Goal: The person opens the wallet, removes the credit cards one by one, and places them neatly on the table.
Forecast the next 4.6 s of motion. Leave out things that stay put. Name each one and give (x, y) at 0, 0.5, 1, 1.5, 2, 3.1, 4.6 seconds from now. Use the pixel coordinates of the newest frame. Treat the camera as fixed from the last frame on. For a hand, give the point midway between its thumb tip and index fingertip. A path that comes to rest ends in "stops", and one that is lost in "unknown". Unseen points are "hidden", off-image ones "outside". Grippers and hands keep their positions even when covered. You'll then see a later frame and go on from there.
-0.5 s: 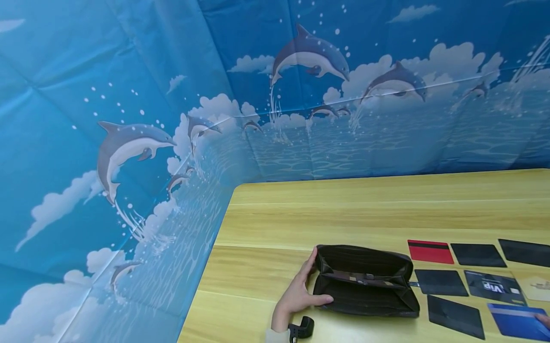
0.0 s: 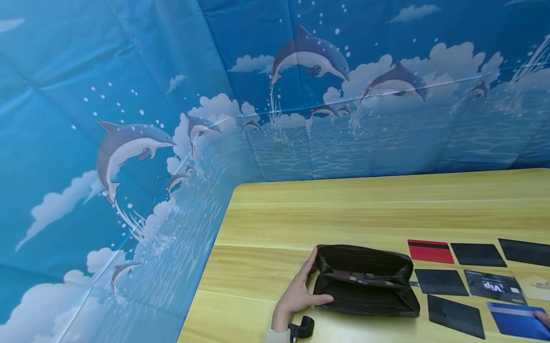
brown zip wallet: (366, 281) (366, 281) (366, 281) (365, 280) (365, 277) (365, 273) (364, 269)

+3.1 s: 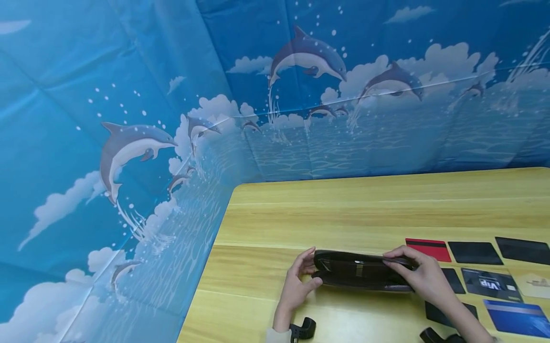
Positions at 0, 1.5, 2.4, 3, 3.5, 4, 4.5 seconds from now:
brown zip wallet: (363, 272) (362, 268) (362, 266) (357, 256) (355, 259) (354, 264) (354, 267)
right hand: (392, 261) (394, 269) (404, 274) (401, 259) (400, 265) (398, 273) (399, 275)

